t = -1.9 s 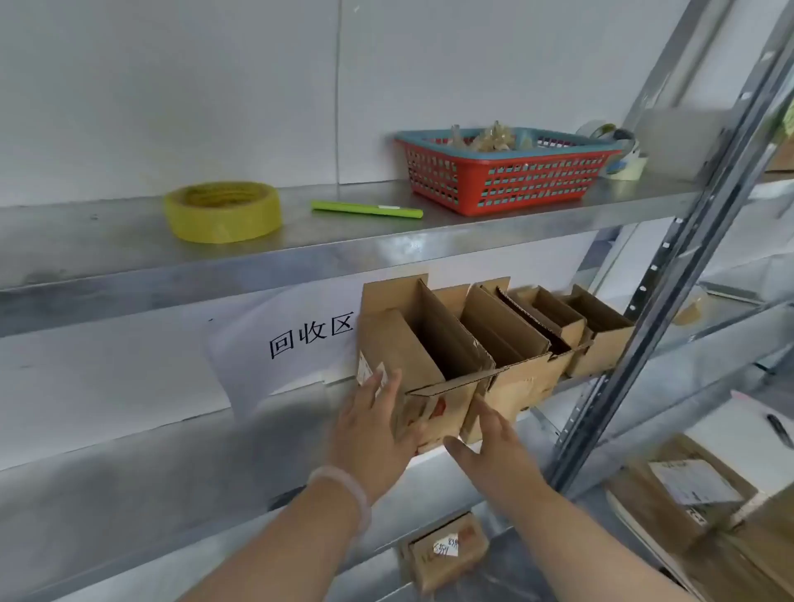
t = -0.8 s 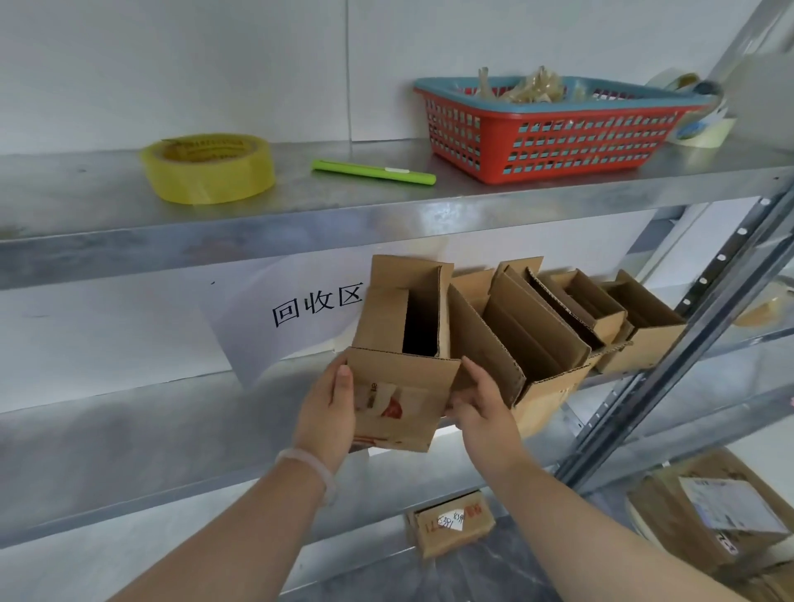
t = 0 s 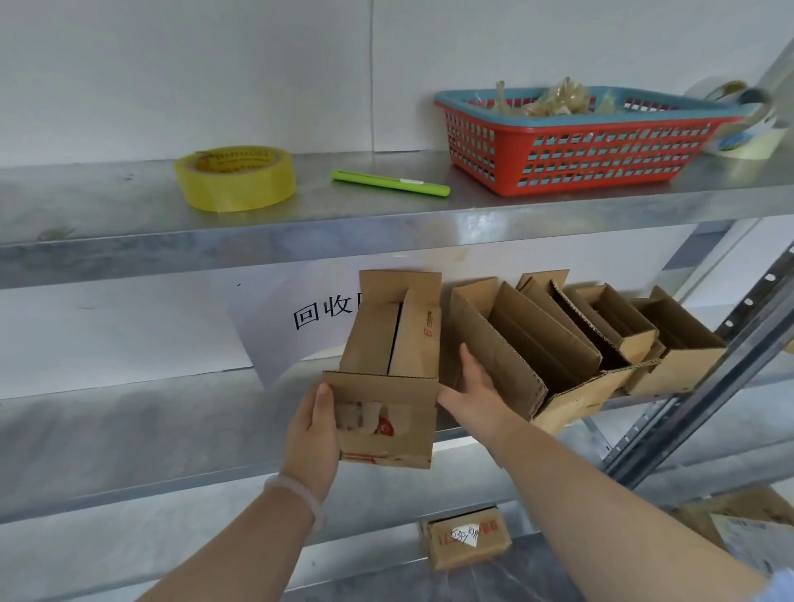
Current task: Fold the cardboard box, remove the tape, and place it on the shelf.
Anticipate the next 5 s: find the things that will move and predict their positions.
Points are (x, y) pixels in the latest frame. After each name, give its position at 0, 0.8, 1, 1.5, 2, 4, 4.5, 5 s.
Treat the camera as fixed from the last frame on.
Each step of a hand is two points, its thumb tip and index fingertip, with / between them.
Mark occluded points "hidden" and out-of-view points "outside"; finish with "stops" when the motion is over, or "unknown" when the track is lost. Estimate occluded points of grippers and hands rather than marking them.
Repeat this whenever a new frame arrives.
small cardboard box with red print: (390, 372) (359, 385) (356, 384) (360, 382) (348, 393) (352, 398) (368, 383) (365, 388)
large plain open cardboard box: (527, 354) (527, 354) (527, 354) (527, 354) (527, 354) (507, 351) (498, 346) (490, 342)
left hand: (323, 382)/(351, 379) (274, 394)/(312, 391) (296, 391)/(317, 382) (309, 404)/(323, 374) (299, 429)/(302, 397) (320, 425)/(320, 382) (337, 407)/(330, 367) (350, 397)/(335, 372)
right hand: (417, 380)/(460, 339) (413, 371)/(407, 354) (411, 366)/(421, 350) (410, 367)/(418, 357) (400, 376)/(405, 365) (396, 366)/(393, 371) unknown

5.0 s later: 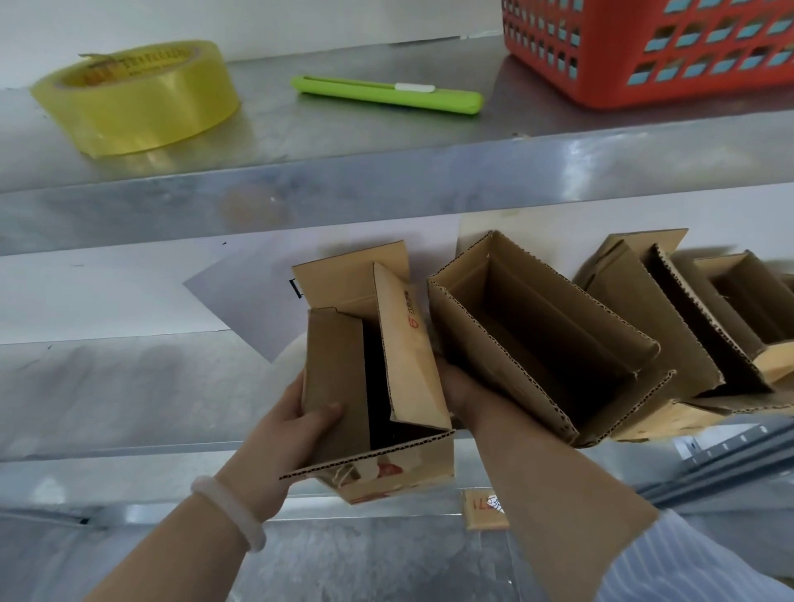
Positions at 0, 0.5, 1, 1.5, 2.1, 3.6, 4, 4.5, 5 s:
small cardboard box with red print: (375, 379) (344, 382) (330, 394) (308, 416) (296, 401) (246, 375) (245, 368) (255, 363) (281, 363)
left hand: (345, 400)/(333, 361) (297, 411)/(303, 379) (237, 371)/(281, 376) (231, 417)/(247, 392) (215, 432)/(192, 363) (168, 370)/(153, 337) (161, 356)/(148, 320) (248, 362)/(275, 323) (300, 379)/(301, 342)
right hand: (419, 347)/(407, 365) (413, 351)/(409, 366) (404, 371)/(418, 365) (392, 371)/(386, 355) (353, 376)/(357, 326) (282, 384)/(339, 308) (306, 379)/(328, 312) (325, 381)/(343, 363) (346, 383)/(358, 389)

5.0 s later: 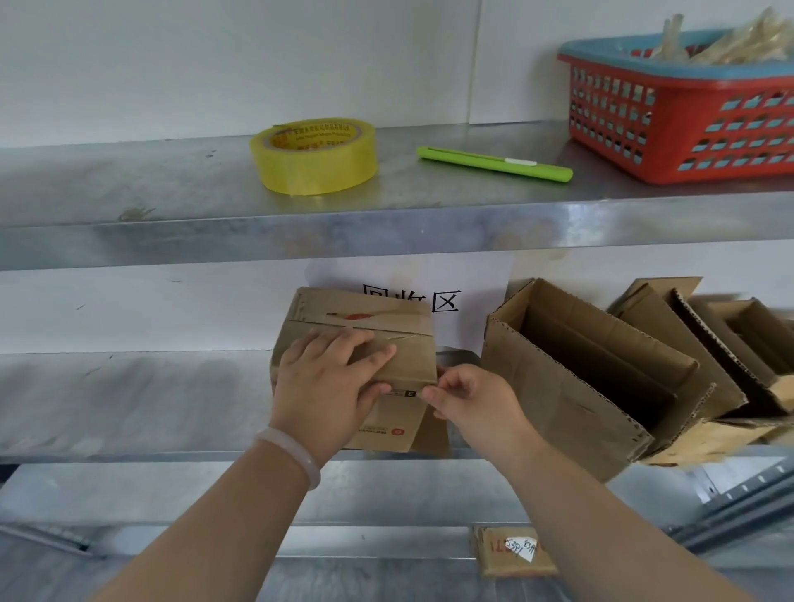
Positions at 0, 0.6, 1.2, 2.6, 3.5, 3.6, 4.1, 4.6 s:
small cardboard box with red print: (366, 369) (362, 373) (317, 383) (301, 384) stops
scrap of clear packing tape: hidden (430, 375) (373, 377) (289, 359) stops
left hand: (384, 383)/(381, 353) (379, 393)/(379, 361) (328, 393)/(324, 368) (299, 381)/(323, 339) (304, 379)/(325, 336) (304, 379)/(324, 334) (319, 365)/(326, 334) (319, 366)/(326, 334)
right hand: (421, 389)/(431, 395) (437, 362)/(436, 365) (389, 365)/(387, 370) (378, 337)/(372, 340) (390, 323)/(377, 328) (384, 321)/(371, 325) (382, 324)/(386, 312) (379, 328)/(374, 320)

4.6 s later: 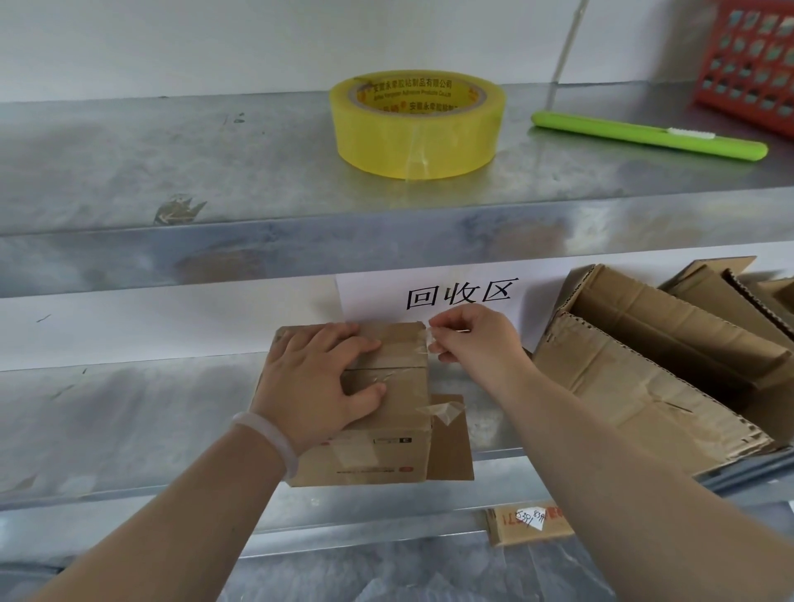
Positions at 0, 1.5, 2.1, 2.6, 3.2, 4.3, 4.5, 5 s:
scrap of clear packing tape: (444, 411) (444, 411) (444, 411) (448, 399) (447, 403) (457, 423) stops
right hand: (437, 329)/(431, 321) (421, 352)/(417, 349) (432, 351)/(429, 358) (435, 350)/(442, 345) (428, 359)/(428, 362) (434, 376)/(427, 378) (438, 376)/(433, 384) (435, 372)/(430, 371)

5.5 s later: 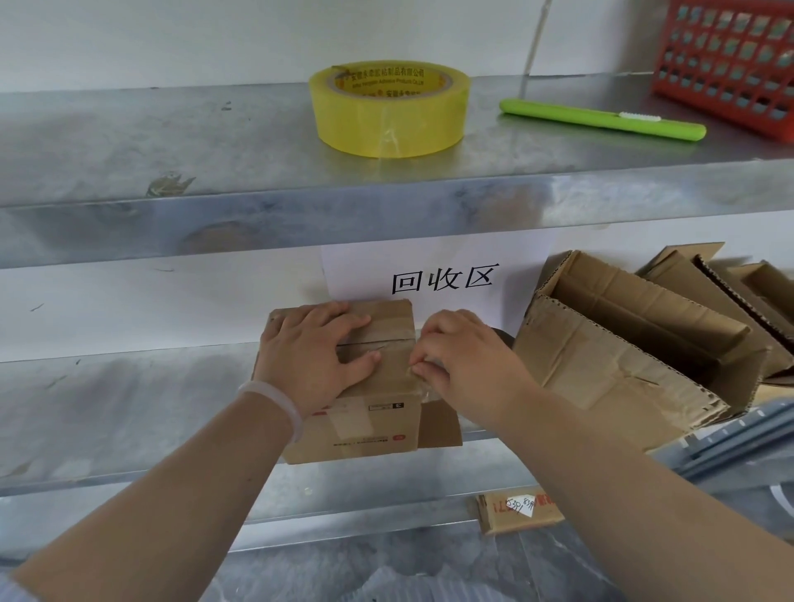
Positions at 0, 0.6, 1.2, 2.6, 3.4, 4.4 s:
small cardboard box with red print: (352, 384) (352, 382) (353, 382) (348, 378) (334, 386) (314, 386)
scrap of clear packing tape: (427, 389) (426, 347) (423, 352) (468, 357) hidden hidden
left hand: (378, 352)/(366, 316) (377, 351)/(366, 315) (378, 351)/(365, 315) (366, 345)/(357, 304) (293, 341)/(288, 308) (258, 323)/(270, 326)
right hand: (413, 362)/(412, 364) (428, 330)/(410, 332) (414, 356)/(412, 339) (483, 356)/(467, 341) (328, 332)/(321, 297) (317, 348)/(311, 310)

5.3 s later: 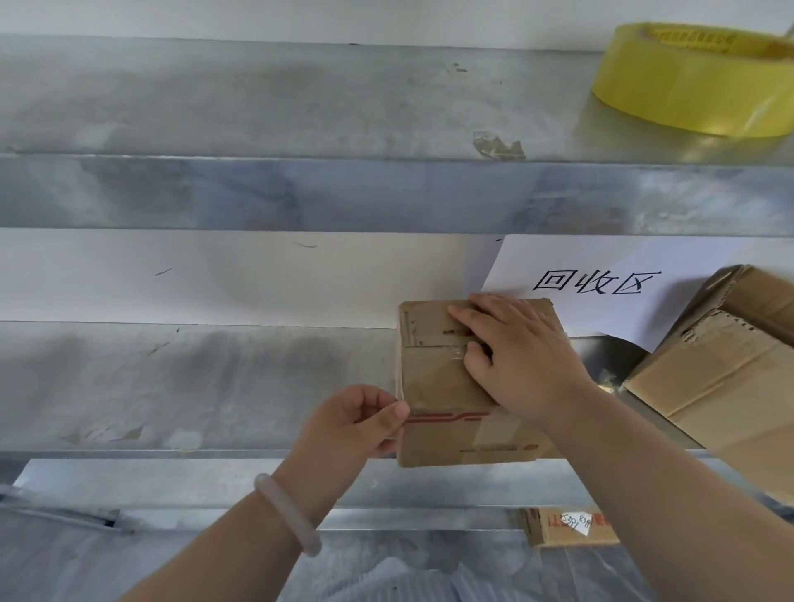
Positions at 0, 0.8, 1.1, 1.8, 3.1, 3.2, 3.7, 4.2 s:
left hand: (406, 407)/(401, 415) (379, 378)/(389, 396) (369, 349)/(365, 352) (405, 354)/(400, 356) (402, 333)/(397, 339) (400, 323)/(396, 332) (409, 351)/(413, 352) (401, 341)/(401, 346)

